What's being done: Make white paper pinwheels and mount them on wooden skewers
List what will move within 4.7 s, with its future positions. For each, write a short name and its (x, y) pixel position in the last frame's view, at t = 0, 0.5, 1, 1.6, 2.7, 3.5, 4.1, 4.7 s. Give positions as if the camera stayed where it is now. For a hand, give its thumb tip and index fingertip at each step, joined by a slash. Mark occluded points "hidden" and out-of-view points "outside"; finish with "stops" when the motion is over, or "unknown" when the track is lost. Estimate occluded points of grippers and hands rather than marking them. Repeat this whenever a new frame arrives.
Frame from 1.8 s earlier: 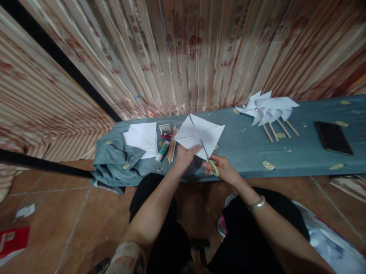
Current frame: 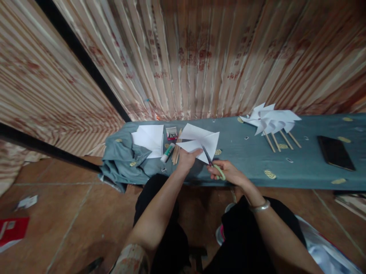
white paper square with diagonal slits: (198, 142) (200, 148) (206, 154) stops
scissors with light green handles: (213, 164) (237, 157) (243, 150) stops
green and white glue stick: (168, 153) (168, 153) (168, 153) (168, 153) (168, 153) (165, 155) (187, 173) (197, 172)
small white glue stick cap: (164, 158) (164, 158) (164, 158) (164, 158) (164, 158) (161, 159) (181, 161) (188, 166)
left hand: (202, 150)/(198, 144) (201, 155)/(198, 150) (200, 158)/(190, 143) (207, 173)/(206, 161) (202, 242)/(206, 222) (189, 218)/(190, 207) (171, 174)/(179, 170) (190, 167)/(189, 164)
right hand: (207, 171)/(210, 173) (234, 161)/(240, 155) (244, 155)/(247, 151) (209, 149)/(217, 140) (224, 148)/(224, 144) (164, 155)/(163, 155) (184, 171)/(180, 174) (202, 178)/(200, 170)

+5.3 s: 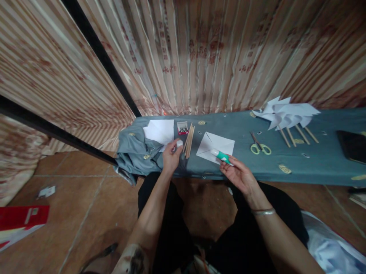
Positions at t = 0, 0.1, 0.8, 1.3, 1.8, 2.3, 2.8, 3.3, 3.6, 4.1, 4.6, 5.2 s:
green and white glue stick: (222, 157) (224, 155) (238, 155) (239, 154) (232, 139) (230, 142) (229, 141) (227, 141) (225, 141) (224, 140) (222, 141) (229, 140)
left hand: (182, 146)/(181, 140) (181, 145)/(180, 138) (182, 148)/(180, 136) (218, 168)/(218, 156) stops
right hand: (227, 160)/(227, 156) (229, 159)/(228, 155) (244, 149)/(241, 156) (240, 150)/(241, 153) (225, 136)/(229, 140) (224, 139)/(226, 143) (221, 140)/(225, 143) unknown

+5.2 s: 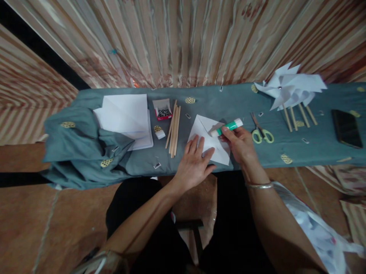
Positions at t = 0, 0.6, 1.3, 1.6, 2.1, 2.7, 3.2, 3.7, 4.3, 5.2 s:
green and white glue stick: (228, 127) (225, 128) (225, 127) (226, 128) (228, 130) (225, 133) (225, 134) (227, 134) (219, 135) (217, 131)

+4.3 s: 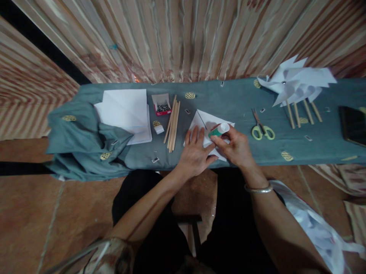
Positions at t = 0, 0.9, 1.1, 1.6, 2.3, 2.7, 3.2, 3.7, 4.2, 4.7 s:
green and white glue stick: (218, 131) (216, 126) (217, 125) (219, 124) (230, 123) (223, 124) (223, 125) (223, 128) (218, 131) (214, 131)
right hand: (211, 138)/(213, 132) (208, 131)/(212, 129) (210, 130)/(213, 128) (211, 129)/(215, 127) (224, 124)/(227, 125) (214, 128)/(218, 128) (215, 131)/(219, 130) (215, 134)/(218, 133) (211, 136)/(215, 134) (207, 136)/(211, 132)

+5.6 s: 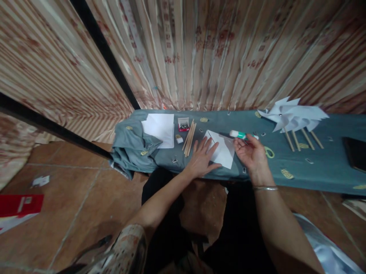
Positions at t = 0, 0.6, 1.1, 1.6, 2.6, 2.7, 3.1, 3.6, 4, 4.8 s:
green and white glue stick: (241, 135) (222, 135) (205, 136) (196, 139) (196, 139) (195, 140) (193, 142) (187, 148) (182, 147) (179, 146)
small white glue stick cap: (180, 140) (181, 138) (187, 137) (183, 137) (186, 137) (186, 137) (185, 138) (182, 139) (178, 138) (176, 147)
left hand: (219, 164)/(216, 143) (183, 141)/(186, 137) (184, 137)/(186, 137) (182, 137)/(182, 138) (185, 138)/(183, 135) (186, 139)/(183, 135) (187, 140)/(183, 136) (186, 143)/(184, 140) (182, 144)/(180, 141) (193, 151)/(193, 141)
right hand: (245, 134)/(247, 138) (225, 132)/(226, 136) (208, 135)/(208, 133) (200, 140)/(200, 137) (200, 140)/(201, 138) (200, 141)/(200, 138) (196, 144)/(197, 140) (185, 148)/(186, 145) (181, 149)/(182, 146) (237, 144)/(235, 144)

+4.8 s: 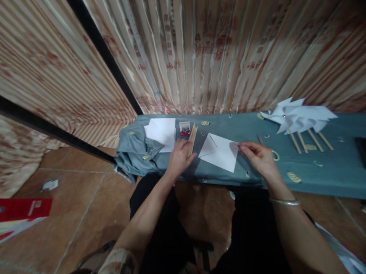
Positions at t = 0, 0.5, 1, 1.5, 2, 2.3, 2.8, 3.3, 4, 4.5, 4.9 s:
left hand: (195, 154)/(194, 145) (218, 167)/(220, 161) (219, 162)/(219, 164) (219, 164)/(222, 158) stops
right hand: (239, 147)/(238, 146) (235, 164)/(229, 158) (232, 166)/(228, 156) (226, 157)/(226, 157) (224, 156)/(223, 156) (224, 155)/(223, 155) (223, 155)/(223, 156) (224, 155)/(222, 154) (223, 161)/(215, 153) (229, 158)/(220, 149) (234, 144)/(234, 139)

